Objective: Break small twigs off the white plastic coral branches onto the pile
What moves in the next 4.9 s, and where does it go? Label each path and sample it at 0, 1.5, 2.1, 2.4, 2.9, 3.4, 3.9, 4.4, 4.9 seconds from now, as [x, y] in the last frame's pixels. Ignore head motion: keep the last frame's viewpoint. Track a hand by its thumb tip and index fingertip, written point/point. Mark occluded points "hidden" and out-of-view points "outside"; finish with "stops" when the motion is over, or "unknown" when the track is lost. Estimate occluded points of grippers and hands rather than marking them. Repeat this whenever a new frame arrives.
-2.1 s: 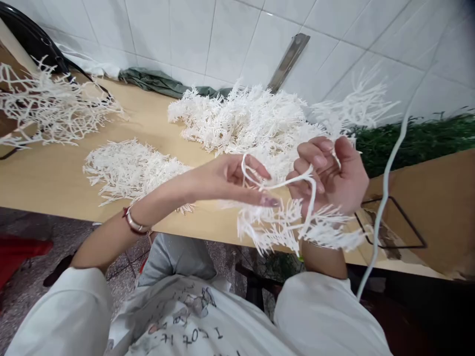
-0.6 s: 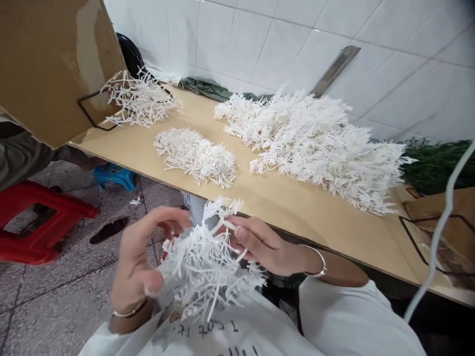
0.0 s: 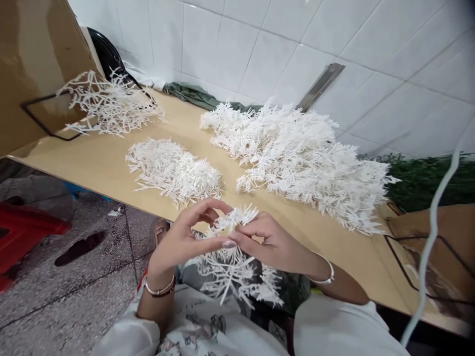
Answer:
white plastic coral branch: [236, 255] [231, 226] [230, 231] [233, 235] [247, 246] [253, 245] [247, 234] [240, 213] [247, 227]
left hand: [230, 244]/[231, 215] [217, 206]/[206, 223] [218, 212]/[209, 229] [223, 213]/[212, 228] [227, 214]/[213, 235] [225, 215]/[213, 243] [220, 208]/[211, 227] [215, 185]/[212, 185] [226, 202]/[214, 220]
right hand: [231, 240]/[261, 252] [226, 213]/[237, 230] [222, 219]/[228, 228] [222, 222]/[228, 229] [235, 231]/[236, 237] [238, 230]/[246, 241] [240, 220]/[244, 231] [234, 192]/[240, 205] [234, 212]/[237, 221]

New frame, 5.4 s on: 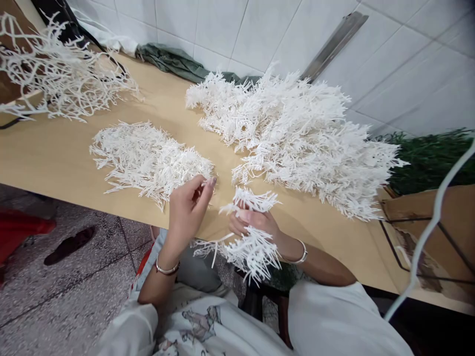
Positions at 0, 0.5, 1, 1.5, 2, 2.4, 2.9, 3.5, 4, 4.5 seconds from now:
white plastic coral branch: [246, 235] [239, 225] [238, 240] [251, 254] [239, 239] [237, 232] [233, 240] [231, 241] [236, 254] [259, 264]
left hand: [215, 184]/[204, 203] [211, 178]/[212, 188] [222, 213]/[210, 227] [217, 212]/[205, 231] [181, 161]/[177, 187] [198, 169]/[190, 169] [231, 216]/[222, 216] [212, 219]/[205, 234] [210, 231]/[193, 243] [220, 233]/[202, 252]
right hand: [237, 211]/[240, 218] [235, 194]/[243, 207] [224, 218]/[238, 230] [223, 229]/[237, 246] [222, 213]/[232, 224] [220, 210]/[233, 220] [226, 219]/[223, 218] [222, 228]/[223, 232] [225, 243]/[228, 253] [232, 243]/[252, 256]

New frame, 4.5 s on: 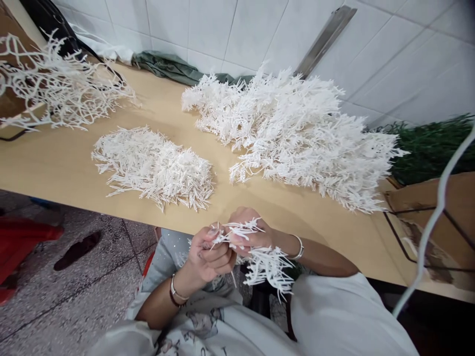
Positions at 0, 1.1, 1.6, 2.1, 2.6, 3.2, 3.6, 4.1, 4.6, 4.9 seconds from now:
white plastic coral branch: [256, 257] [229, 235] [228, 239] [232, 239] [238, 259] [246, 255] [246, 253] [241, 259] [223, 252] [225, 249]
left hand: [217, 229]/[201, 249] [176, 157]/[175, 179] [189, 166]/[172, 170] [217, 209]/[209, 198] [214, 232]/[201, 244] [210, 213]/[197, 235] [208, 210]/[197, 237] [203, 213]/[191, 241] unknown
right hand: [228, 237]/[250, 250] [213, 207]/[231, 216] [211, 212]/[226, 221] [210, 219]/[227, 223] [208, 250]/[231, 254] [219, 235]/[240, 249] [224, 237]/[244, 248] [220, 242]/[241, 251] [204, 232]/[218, 238] [206, 229]/[221, 237]

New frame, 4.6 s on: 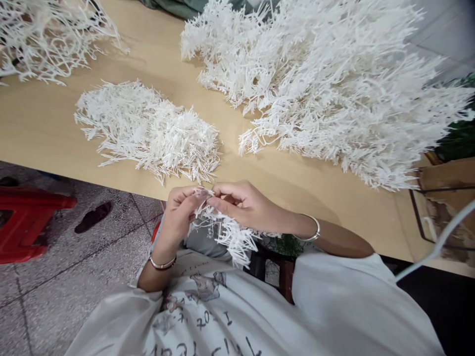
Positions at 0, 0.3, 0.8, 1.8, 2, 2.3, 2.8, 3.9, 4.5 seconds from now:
white plastic coral branch: [229, 229] [231, 226] [257, 232] [235, 208] [237, 208] [234, 207] [226, 215] [232, 218] [225, 206]
right hand: [207, 207]/[222, 213] [210, 204]/[227, 213] [225, 204]/[244, 220] [231, 162]/[237, 179] [232, 162]/[237, 181] [235, 161]/[238, 181] [213, 202]/[225, 201] [228, 180]/[229, 194] [229, 168]/[224, 176]

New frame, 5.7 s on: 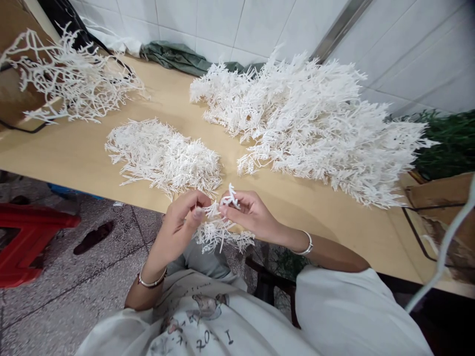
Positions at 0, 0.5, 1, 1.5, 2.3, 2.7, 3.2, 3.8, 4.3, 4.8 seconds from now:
white plastic coral branch: [225, 225] [226, 226] [231, 237] [224, 229] [238, 243] [224, 230] [231, 248] [229, 220] [229, 222] [232, 226]
left hand: [204, 206]/[208, 213] [214, 209]/[201, 223] unknown
right hand: [217, 211]/[224, 216] [215, 215]/[228, 219] [227, 216]/[236, 224] [216, 219]/[232, 227] [225, 208]/[241, 225] [219, 212]/[226, 221] [226, 217]/[240, 227] [222, 195]/[227, 208] [220, 195]/[224, 206] [220, 197]/[226, 209]

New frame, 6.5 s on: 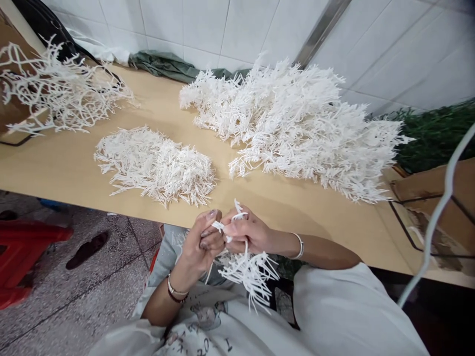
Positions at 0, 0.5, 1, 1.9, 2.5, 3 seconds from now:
white plastic coral branch: [243, 259] [247, 265] [225, 221] [231, 229] [224, 223] [222, 221]
left hand: [216, 212]/[204, 232] [191, 203]/[187, 226] [186, 165]/[187, 158] unknown
right hand: [224, 229]/[242, 236] [230, 233]/[249, 244] [233, 180]/[235, 199] [250, 208]/[252, 218] [220, 204]/[223, 209] [208, 210]/[214, 204]

